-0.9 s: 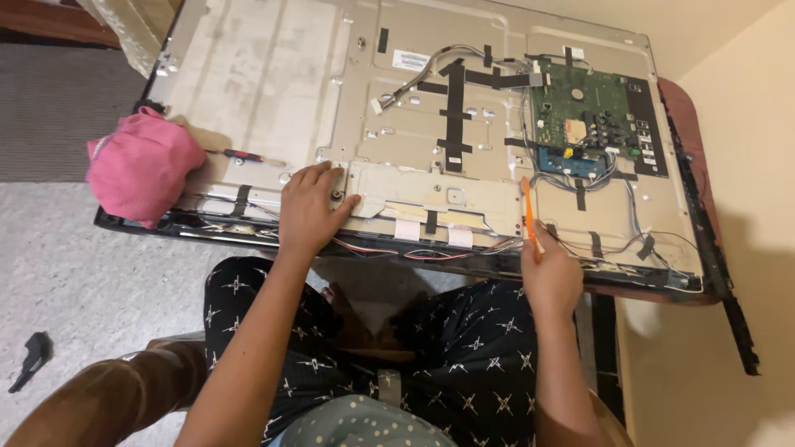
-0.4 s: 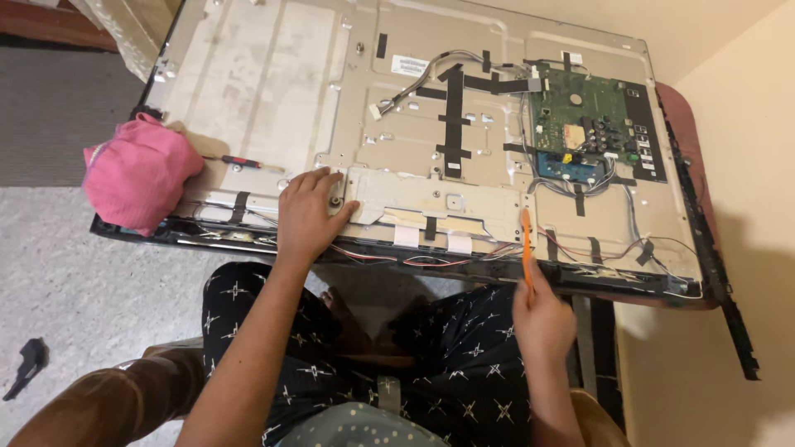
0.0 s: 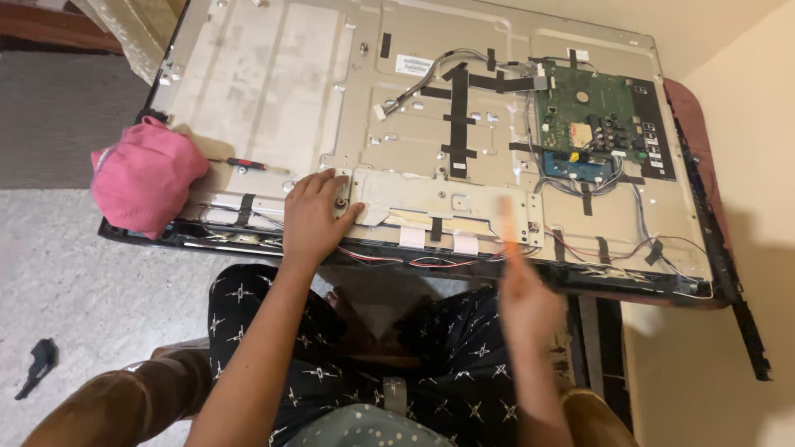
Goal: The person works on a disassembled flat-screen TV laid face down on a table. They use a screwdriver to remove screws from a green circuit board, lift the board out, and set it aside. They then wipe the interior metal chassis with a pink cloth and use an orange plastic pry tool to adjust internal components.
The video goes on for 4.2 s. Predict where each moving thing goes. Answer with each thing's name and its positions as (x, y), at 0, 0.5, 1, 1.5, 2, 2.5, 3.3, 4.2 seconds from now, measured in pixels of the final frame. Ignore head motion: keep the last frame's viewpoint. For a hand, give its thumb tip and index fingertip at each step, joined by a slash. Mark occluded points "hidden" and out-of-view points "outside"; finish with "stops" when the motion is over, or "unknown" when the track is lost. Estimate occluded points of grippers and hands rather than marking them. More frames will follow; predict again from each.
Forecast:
orange plastic toothbrush-like tool: (511, 238) (416, 214) (414, 220) (452, 214) (378, 203) (366, 235) (443, 243) (464, 235)
left hand: (359, 204)/(342, 179) (359, 205)/(342, 179) (349, 199)/(339, 171) (344, 199)/(338, 169) (330, 198)/(328, 162) (336, 189)/(332, 163) (344, 195)/(341, 174) (350, 202)/(346, 180)
right hand: (514, 268)/(518, 248) (428, 244)/(430, 219) (418, 248)/(421, 239) (450, 246)/(454, 221) (384, 231)/(380, 205) (371, 254)/(361, 230) (467, 271)/(462, 259) (483, 267)/(484, 244)

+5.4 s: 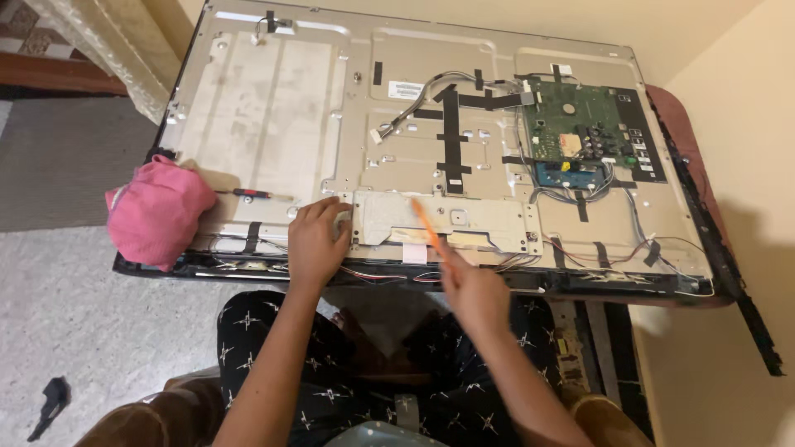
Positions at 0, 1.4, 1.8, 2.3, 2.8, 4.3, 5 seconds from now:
orange plastic toothbrush-like tool: (431, 232) (578, 204) (573, 209) (570, 222) stops
green-handled screwdriver: hidden hidden hidden hidden (729, 289) (448, 141) (443, 131)
left hand: (345, 222)/(345, 208) (351, 218)/(350, 203) (355, 216)/(351, 202) (344, 225)/(343, 211) (341, 229)/(339, 218) (427, 181)/(425, 174) (428, 179)/(425, 171)
right hand: (443, 266)/(440, 238) (602, 222)/(604, 216) (639, 221)/(639, 212) (718, 290)/(726, 275) (721, 288)/(739, 286) (430, 140)/(441, 112) (435, 154)/(435, 144)

